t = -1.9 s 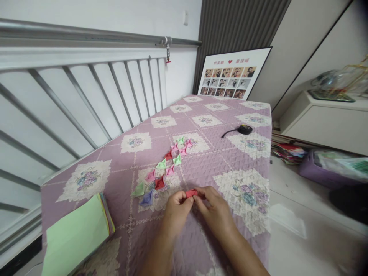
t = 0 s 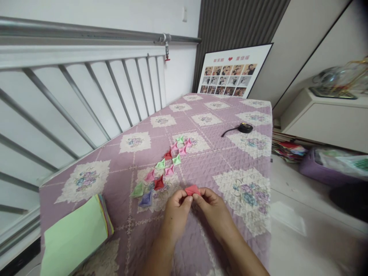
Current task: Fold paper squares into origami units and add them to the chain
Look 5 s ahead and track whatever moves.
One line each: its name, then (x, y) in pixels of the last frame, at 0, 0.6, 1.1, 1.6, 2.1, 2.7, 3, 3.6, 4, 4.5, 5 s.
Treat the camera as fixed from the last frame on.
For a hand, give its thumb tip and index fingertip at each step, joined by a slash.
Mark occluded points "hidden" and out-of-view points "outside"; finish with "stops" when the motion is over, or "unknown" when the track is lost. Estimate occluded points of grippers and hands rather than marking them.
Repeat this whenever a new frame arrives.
red origami unit: (192, 190) (193, 191) (191, 192) (191, 194) (192, 194) (191, 200) (195, 200) (195, 200) (196, 199) (191, 206) (193, 202)
left hand: (192, 196)/(195, 197) (191, 196)/(191, 201) (191, 196)/(195, 197) (190, 195)/(193, 197) (190, 197)/(187, 199) (188, 194)/(190, 192) (190, 196)/(191, 193) (189, 195)/(190, 195) (191, 197)/(193, 197) (192, 199)/(191, 202) (188, 192)/(190, 193)
right hand: (193, 193)/(191, 195) (194, 194)/(193, 194) (196, 196)/(192, 189) (195, 197)/(189, 192) (194, 197)/(189, 197) (193, 199)/(191, 198) (193, 200)/(190, 202) (193, 200)/(193, 203) (194, 199)/(193, 202) (193, 201)/(194, 209) (194, 203)/(192, 200)

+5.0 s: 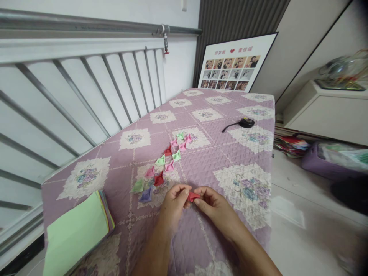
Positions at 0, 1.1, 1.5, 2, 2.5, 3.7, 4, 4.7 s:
red origami unit: (193, 197) (196, 197) (195, 196) (194, 188) (195, 191) (198, 192) (199, 196) hidden
left hand: (188, 188)/(190, 188) (191, 194)/(195, 195) (191, 192)/(193, 195) (183, 186)/(184, 189) (185, 194)/(190, 190) (197, 204)/(198, 198) (192, 199)/(197, 202) (191, 199)/(198, 203)
right hand: (194, 198)/(192, 195) (198, 193)/(197, 198) (199, 190)/(198, 197) (203, 187)/(203, 188) (205, 189)/(204, 191) (206, 191)/(200, 189) (205, 192)/(200, 190) (201, 197)/(198, 199)

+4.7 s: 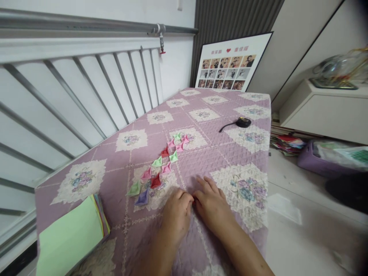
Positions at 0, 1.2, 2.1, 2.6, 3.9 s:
red origami unit: hidden (190, 193) (192, 192) (196, 184) (194, 139)
left hand: (187, 201)/(194, 204) (186, 200)/(187, 190) (179, 197)/(181, 184) (178, 194)/(183, 187) (183, 198)/(189, 193)
right hand: (198, 198)/(195, 201) (203, 198)/(202, 203) (195, 205)/(194, 203) (196, 194)/(195, 195) (192, 144)/(192, 143)

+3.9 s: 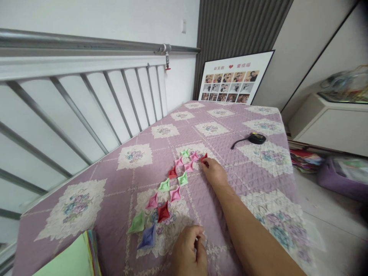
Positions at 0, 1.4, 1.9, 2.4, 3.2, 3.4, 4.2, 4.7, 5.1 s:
light green paper square: (66, 262) (66, 262) (66, 262) (66, 262) (70, 264) (72, 263) outside outside outside
left hand: (198, 241)/(204, 233) (197, 239)/(204, 233) (198, 236)/(204, 229) (200, 242)/(204, 232) outside outside unknown
right hand: (202, 163)/(202, 162) (206, 161)/(210, 161) (224, 169)/(225, 177) outside outside outside outside unknown

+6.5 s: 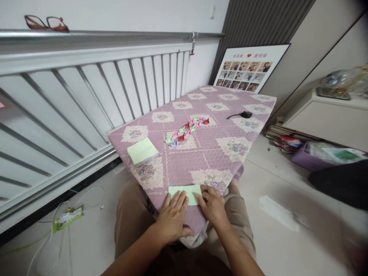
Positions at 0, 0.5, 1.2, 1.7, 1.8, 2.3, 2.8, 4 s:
light green paper square: (185, 195) (185, 196) (184, 196) (184, 197) (184, 196) (183, 196) (183, 195) (186, 205)
right hand: (197, 194)/(200, 200) (202, 193)/(202, 186) (195, 220)/(194, 197) (184, 206)/(182, 201) (185, 205)/(183, 201) (186, 205)/(184, 202) (185, 206)/(184, 202) (192, 202)/(192, 204)

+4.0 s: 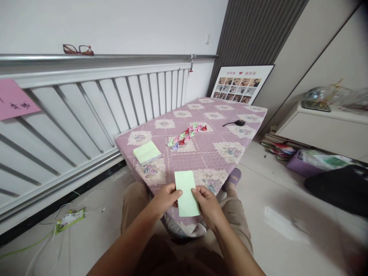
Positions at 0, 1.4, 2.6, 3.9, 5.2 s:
left hand: (184, 191)/(185, 191) (180, 191)/(182, 183) (178, 194)/(175, 199) (187, 217)/(187, 190) (183, 219)/(184, 194)
right hand: (192, 189)/(191, 193) (194, 196)/(189, 193) (190, 191)/(192, 197) (189, 190)/(192, 195) (180, 207)/(181, 185)

